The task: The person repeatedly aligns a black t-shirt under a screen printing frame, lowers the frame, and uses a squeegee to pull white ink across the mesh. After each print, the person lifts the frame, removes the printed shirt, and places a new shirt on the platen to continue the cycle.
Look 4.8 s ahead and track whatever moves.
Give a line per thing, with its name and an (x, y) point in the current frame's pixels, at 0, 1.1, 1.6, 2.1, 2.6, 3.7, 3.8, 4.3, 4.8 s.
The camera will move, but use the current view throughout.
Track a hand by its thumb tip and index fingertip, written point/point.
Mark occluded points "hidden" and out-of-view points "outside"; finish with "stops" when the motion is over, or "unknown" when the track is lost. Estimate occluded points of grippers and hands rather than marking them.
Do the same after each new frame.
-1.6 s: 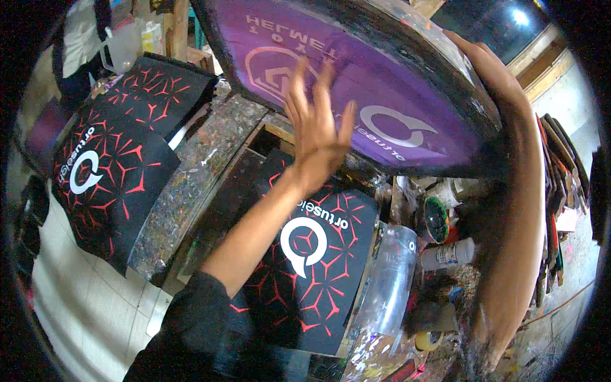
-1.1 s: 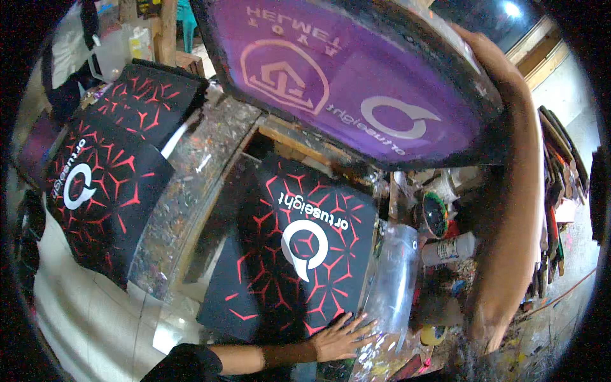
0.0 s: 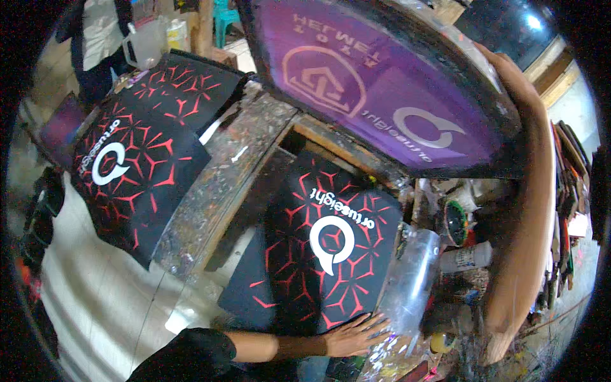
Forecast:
black fabric piece with red pattern: (320, 248) (320, 248) (320, 248) (320, 248) (320, 248) (297, 238) (293, 237) (201, 165) (139, 154)
right hand: (474, 48)/(463, 46) (476, 46)/(465, 41) (475, 49)/(463, 41) (475, 45)/(463, 45) (476, 37)/(461, 39) (469, 53)/(473, 74) (467, 55)/(473, 77) (478, 60)/(473, 58) (481, 75)/(473, 67)

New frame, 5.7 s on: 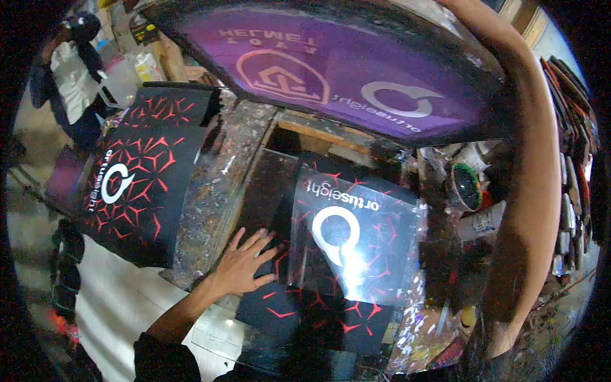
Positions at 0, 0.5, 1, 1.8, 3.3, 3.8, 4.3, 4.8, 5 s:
screen printing frame with purple mesh: (339, 65) (342, 60) (345, 65) (293, 157) (292, 213) (300, 215) (241, 164) (320, 75) (332, 62)
wooden squeegee: hidden hidden hidden (374, 152) (351, 176) (326, 279) (352, 162) (386, 3) hidden
clear plastic film with logo: (351, 239) (351, 239) (351, 239) (351, 239) (351, 239) (351, 239) (407, 298) (444, 255) (444, 255)
black fabric piece with red pattern: (327, 256) (326, 243) (328, 241) (318, 287) (318, 287) (318, 287) (318, 287) (320, 248) (316, 263)
left hand: (275, 279)/(278, 249) (274, 277)/(274, 243) (273, 276)/(272, 241) (288, 261)/(272, 225) (265, 302)/(270, 308) (262, 295)/(265, 293) (371, 312)/(361, 277) (283, 196)/(276, 175) (292, 205)/(290, 200)
right hand: outside/(421, 3) outside outside (366, 174)/(405, 160) (325, 176)/(345, 166) (319, 275)/(324, 267) (361, 190)/(420, 192) (436, 34)/(418, 14) (455, 22)/(435, 3)

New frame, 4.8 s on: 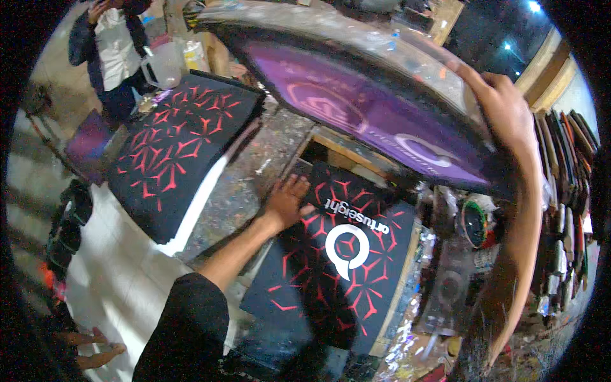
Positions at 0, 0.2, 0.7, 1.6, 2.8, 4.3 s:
screen printing frame with purple mesh: (368, 105) (376, 92) (398, 90) (385, 90) (379, 90) (398, 94)
black fabric piece with red pattern: (334, 258) (331, 269) (143, 130) (163, 148) stops
black fabric piece with red pattern: (177, 148) (177, 148) (177, 148) (191, 164) (322, 252) (346, 254)
left hand: (307, 205)/(304, 184) (314, 214)/(313, 209) (118, 176)/(113, 168) (206, 165)/(208, 159) (268, 242)/(257, 219) (281, 269)/(287, 244)
right hand: (469, 88)/(459, 66) (488, 74)/(474, 54) (498, 78)/(492, 66) (489, 67)/(475, 49) (476, 64)/(456, 44) (456, 32)/(454, 36)

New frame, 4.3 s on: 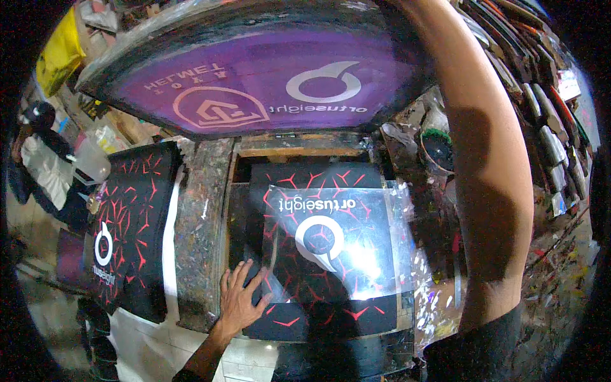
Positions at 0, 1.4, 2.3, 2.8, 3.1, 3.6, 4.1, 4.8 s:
screen printing frame with purple mesh: (267, 76) (275, 230) (278, 238) (280, 229) (211, 213) (246, 103) (229, 108) (240, 91)
wooden squeegee: hidden (319, 164) (320, 224) (323, 296) (300, 164) (282, 70) (270, 9) outside
clear plastic film with logo: (332, 244) (332, 244) (332, 244) (332, 244) (408, 256) (422, 230) stops
black fabric piece with red pattern: (320, 250) (294, 308) (294, 308) (294, 308) (294, 308) (316, 247) (144, 240) (131, 233)
black fabric piece with red pattern: hidden hidden hidden hidden hidden hidden (296, 269) (309, 254)
left hand: (269, 294)/(262, 269) (259, 311)/(259, 309) (259, 317)/(262, 323) (246, 312)/(251, 308) (387, 298)/(373, 264) (270, 162)/(266, 154) (68, 232)/(53, 222) (275, 294)/(268, 267)
right hand: outside (302, 176)/(313, 159) (308, 230)/(315, 216) (303, 302)/(334, 283) (305, 197)/(373, 177) (275, 8)/(365, 44) (293, 19)/(327, 11) (296, 4)/(311, 8)

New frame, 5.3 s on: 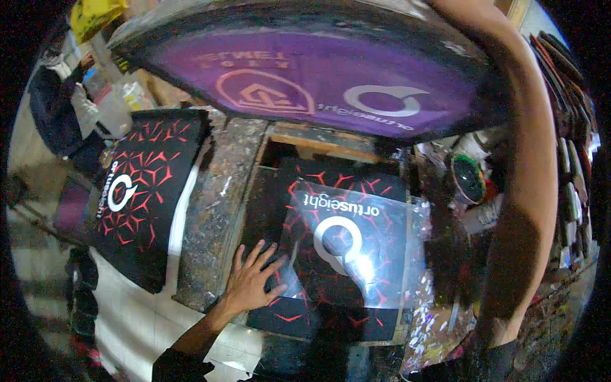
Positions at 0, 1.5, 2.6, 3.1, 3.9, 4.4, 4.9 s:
screen printing frame with purple mesh: (320, 72) (297, 224) (297, 224) (295, 228) (323, 99) (306, 70) (294, 74)
wooden squeegee: hidden (343, 191) (339, 211) (320, 289) (366, 26) outside (392, 8)
clear plastic film with logo: (348, 244) (348, 244) (348, 244) (348, 244) (426, 263) (441, 271) (441, 271)
black fabric piece with red pattern: (332, 250) (311, 325) (311, 325) (311, 325) (311, 325) (332, 245) (257, 211)
left hand: (283, 289)/(282, 260) (316, 192)/(310, 177) (318, 218)/(304, 197) (282, 313)/(266, 276) (396, 310)/(404, 281) (297, 158)/(297, 138) (138, 171)/(137, 165)
right hand: outside/(409, 13) (364, 206)/(378, 199) (374, 220)/(376, 208) (361, 299)/(368, 285) (426, 55)/(428, 40) (446, 23)/(402, 2) (423, 13)/(448, 27)

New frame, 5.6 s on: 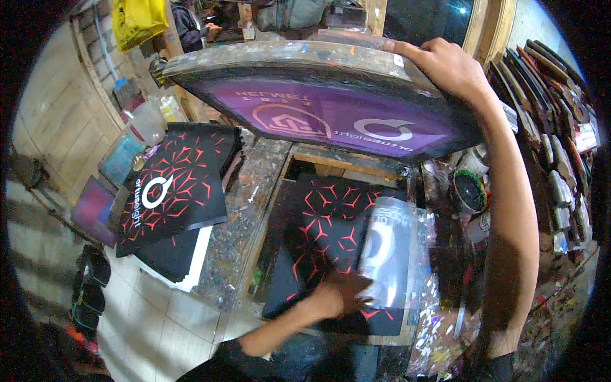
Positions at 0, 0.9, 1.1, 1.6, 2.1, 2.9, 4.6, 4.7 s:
screen printing frame with purple mesh: (329, 103) (336, 85) (338, 84) (319, 197) (311, 224) (313, 224) (318, 115) (319, 114)
wooden squeegee: (368, 40) (377, 22) (379, 19) (369, 206) (344, 265) (357, 216) (360, 48) (362, 48)
clear plastic film with logo: (390, 253) (359, 249) stops
black fabric piece with red pattern: (334, 250) (342, 241) (350, 246) (345, 320) (345, 320) (345, 320) (337, 254) (335, 257)
left hand: (369, 303)/(369, 286) (296, 290)/(299, 262) (297, 284)/(300, 260) (231, 234)/(222, 214) (252, 284)/(250, 279) (256, 287)/(254, 282) (327, 179)/(328, 175) (329, 177)/(329, 174)
right hand: (400, 54)/(417, 56) (392, 10)/(401, 29) (394, 26)/(400, 34) (357, 220)/(389, 200) (344, 259)/(343, 249) (344, 221)/(356, 212) (379, 65)/(402, 66) (381, 64)/(405, 67)

